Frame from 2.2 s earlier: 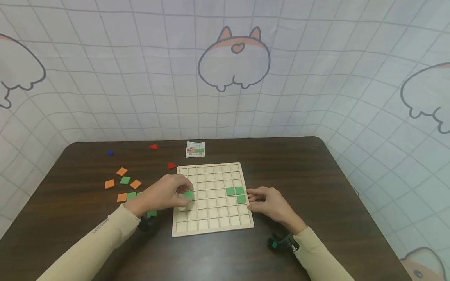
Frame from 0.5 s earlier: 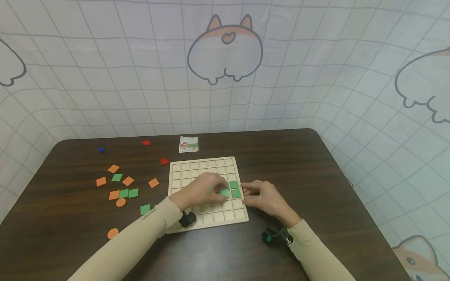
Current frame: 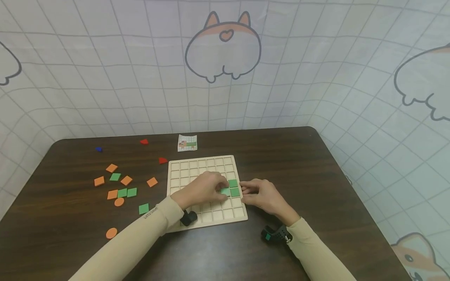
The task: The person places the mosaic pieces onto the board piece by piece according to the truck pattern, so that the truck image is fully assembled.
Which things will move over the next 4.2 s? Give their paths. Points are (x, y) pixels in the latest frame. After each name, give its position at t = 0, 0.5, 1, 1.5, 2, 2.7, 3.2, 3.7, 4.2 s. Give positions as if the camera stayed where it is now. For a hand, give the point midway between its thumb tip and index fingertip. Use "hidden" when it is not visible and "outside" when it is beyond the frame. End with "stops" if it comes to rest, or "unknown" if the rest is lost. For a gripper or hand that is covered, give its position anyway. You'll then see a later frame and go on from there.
green square tile: (143, 208) (143, 208) (143, 208) (143, 208) (143, 208) (143, 207) (143, 208) (147, 200) (160, 193)
left hand: (227, 190) (227, 191) (213, 186) (184, 180) (161, 193) (148, 206) (147, 205) (150, 200) (162, 191)

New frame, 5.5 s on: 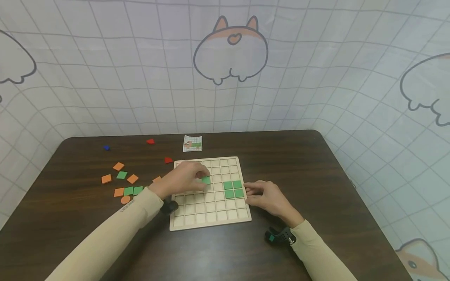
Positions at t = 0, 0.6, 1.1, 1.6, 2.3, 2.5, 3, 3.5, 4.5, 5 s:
green square tile: (206, 180) (214, 185) (218, 185) stops
left hand: (208, 180) (218, 183) (219, 185) (220, 183) (194, 177) (185, 176) (161, 175) (140, 177) (144, 186) (146, 184)

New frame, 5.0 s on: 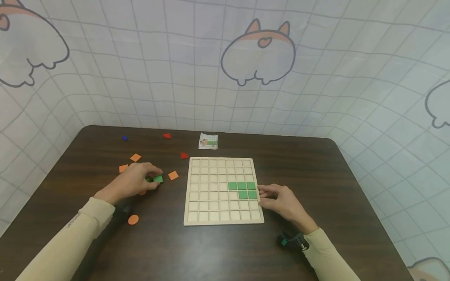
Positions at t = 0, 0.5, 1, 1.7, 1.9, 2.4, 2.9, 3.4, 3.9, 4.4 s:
green square tile: (158, 179) (163, 177) (175, 176) (192, 176) (197, 177) (211, 181) (221, 187) (229, 192) (233, 194) (233, 195)
left hand: (163, 178) (167, 177) (179, 175) (195, 175) (201, 176) (215, 180) (225, 186) (232, 190) (235, 193) (237, 194)

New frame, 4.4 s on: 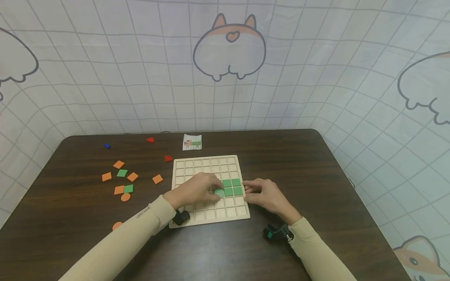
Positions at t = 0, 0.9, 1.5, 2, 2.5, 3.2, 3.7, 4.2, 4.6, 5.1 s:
green square tile: (129, 189) (129, 189) (129, 189) (129, 189) (129, 189) (128, 187) (128, 187) (129, 186) (130, 184) (141, 179)
left hand: (222, 192) (198, 181) (162, 176) (143, 180) (136, 184) (136, 183) (134, 184) (137, 183) (138, 182) (148, 178)

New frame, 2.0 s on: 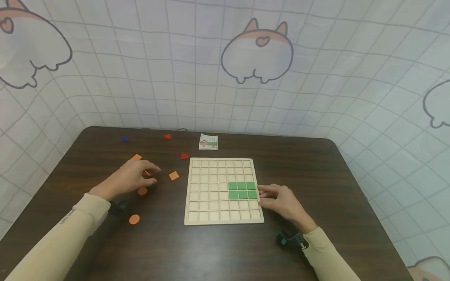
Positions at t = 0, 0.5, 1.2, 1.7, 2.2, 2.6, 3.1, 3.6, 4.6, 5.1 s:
green square tile: (147, 183) (147, 183) (146, 182) (146, 182) (147, 181) (149, 178) (160, 175) (173, 174) (197, 175) (209, 178)
left hand: (160, 175) (153, 179) (153, 179) (151, 179) (154, 179) (155, 177) (166, 174) (178, 172) (202, 175) (213, 177)

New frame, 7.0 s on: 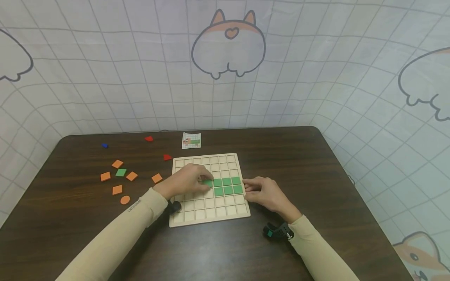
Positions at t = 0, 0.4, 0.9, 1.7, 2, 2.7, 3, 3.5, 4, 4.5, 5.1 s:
green square tile: (120, 173) (120, 173) (120, 173) (120, 173) (120, 173) (120, 173) (120, 173) (119, 172) (124, 171) (136, 171) (155, 175)
left hand: (212, 182) (212, 182) (200, 176) (151, 165) (140, 164) (127, 169) (127, 171) (127, 171) (132, 169) (142, 170) (160, 174)

